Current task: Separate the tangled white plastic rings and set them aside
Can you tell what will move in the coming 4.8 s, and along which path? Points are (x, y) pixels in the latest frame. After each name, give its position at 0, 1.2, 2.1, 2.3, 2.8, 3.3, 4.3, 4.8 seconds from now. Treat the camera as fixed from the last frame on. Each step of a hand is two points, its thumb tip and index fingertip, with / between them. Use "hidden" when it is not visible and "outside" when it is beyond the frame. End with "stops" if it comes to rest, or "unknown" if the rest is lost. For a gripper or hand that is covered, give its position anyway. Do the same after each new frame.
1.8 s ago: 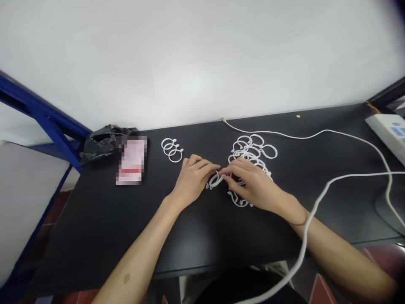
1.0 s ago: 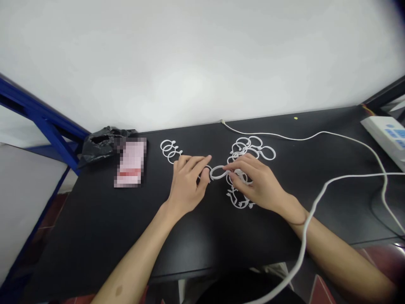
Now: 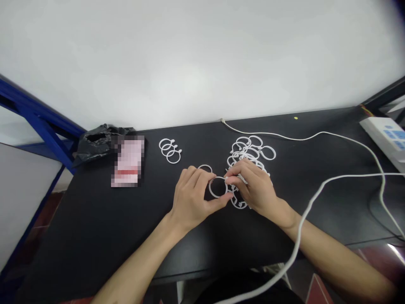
white plastic ring: (218, 187) (218, 185) (217, 185) (218, 185) (216, 186) (187, 161) (165, 159) (154, 158)
left hand: (231, 192)/(216, 182) (222, 182)/(222, 177) (214, 175)/(216, 177) (216, 176)/(217, 178) (231, 194)/(221, 173) (195, 164)/(187, 154) (160, 158)/(162, 144) (211, 183)/(212, 163)
right hand: (226, 178)/(228, 181) (230, 177)/(222, 180) (227, 181)/(222, 172) (228, 181)/(221, 175) (228, 179)/(225, 182) (214, 185)/(213, 171) (221, 180)/(216, 178) (224, 180)/(217, 174)

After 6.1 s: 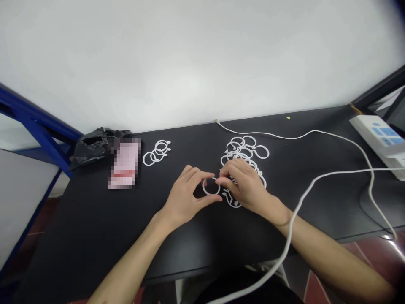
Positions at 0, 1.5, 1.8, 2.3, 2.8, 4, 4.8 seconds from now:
white plastic ring: (211, 186) (207, 182) (208, 184) (207, 183) (206, 178) (156, 154) (159, 158)
left hand: (222, 196)/(214, 178) (206, 172)/(209, 175) (207, 174)/(210, 174) (208, 176)/(207, 174) (213, 184)/(209, 166) (170, 159)/(165, 143) (220, 187)/(223, 185)
right hand: (215, 179)/(223, 181) (216, 177)/(211, 173) (217, 175)/(213, 167) (217, 179)/(212, 175) (216, 177)/(213, 175) (229, 160)/(230, 165) (236, 158)/(230, 156)

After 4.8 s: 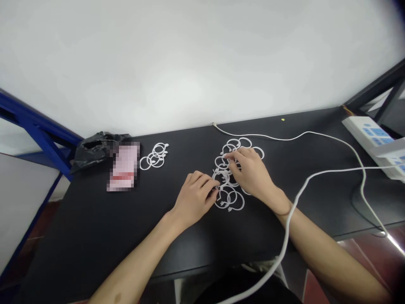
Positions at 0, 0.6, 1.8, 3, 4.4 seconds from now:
left hand: (216, 188)/(219, 186) (212, 184)/(215, 181) (222, 179)/(217, 162) (219, 174)/(213, 169) (205, 164)/(211, 170)
right hand: (231, 159)/(225, 157) (228, 164)/(224, 166) (222, 166)/(220, 166) (220, 170)/(220, 176) (220, 171)/(219, 167)

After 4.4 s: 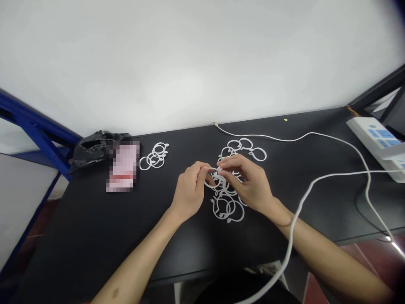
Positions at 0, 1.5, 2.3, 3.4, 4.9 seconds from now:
white plastic ring: (212, 177) (166, 155) stops
left hand: (206, 165)/(212, 172) (173, 158)/(169, 145) (213, 172)/(215, 171) (209, 167)/(204, 171) (224, 183)/(221, 180)
right hand: (221, 173)/(220, 169) (217, 182)/(217, 172) (222, 168)/(217, 168) (217, 173)/(218, 172) (226, 167)/(223, 167)

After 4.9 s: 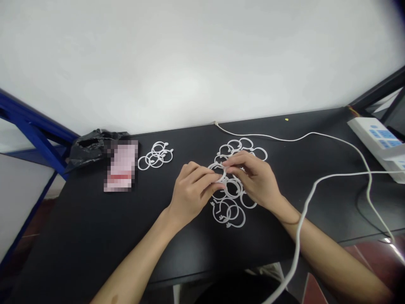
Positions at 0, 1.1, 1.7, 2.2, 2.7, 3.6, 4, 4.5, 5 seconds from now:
white plastic ring: (217, 172) (216, 176) (214, 171) (217, 172) (216, 172) (217, 172) (212, 171) (170, 148) (172, 147)
left hand: (224, 183)/(221, 180) (215, 181)/(222, 184) (217, 177)/(219, 178) (218, 178)/(222, 181) (218, 178)/(221, 177) (223, 181)/(214, 158) (216, 177)/(214, 161) (177, 156)/(176, 142) (213, 176)/(209, 177)
right hand: (227, 167)/(224, 167) (218, 164)/(233, 180) (225, 166)/(221, 162) (231, 161)/(221, 161) (226, 170)/(219, 162) (224, 167)/(221, 168) (223, 169)/(216, 162) (217, 184)/(217, 177) (223, 169)/(223, 170)

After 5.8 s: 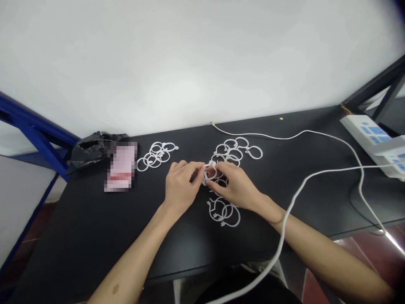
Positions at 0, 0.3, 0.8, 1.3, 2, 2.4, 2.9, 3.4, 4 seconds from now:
white plastic ring: (210, 172) (207, 169) (195, 164) (213, 177) (216, 179) (216, 178) (210, 171) stops
left hand: (203, 167)/(204, 166) (200, 165)/(199, 168) (191, 158)/(192, 158) (216, 179)/(220, 167) (224, 190)/(219, 175) (225, 189)/(220, 180) (215, 176)/(211, 166) (205, 166)/(206, 169) (210, 168)/(211, 169)
right hand: (207, 182)/(211, 177) (209, 179)/(207, 170) (216, 169)/(215, 165) (218, 168)/(216, 168) (217, 167)/(226, 176) (215, 167)/(231, 181) (215, 170)/(212, 162) stops

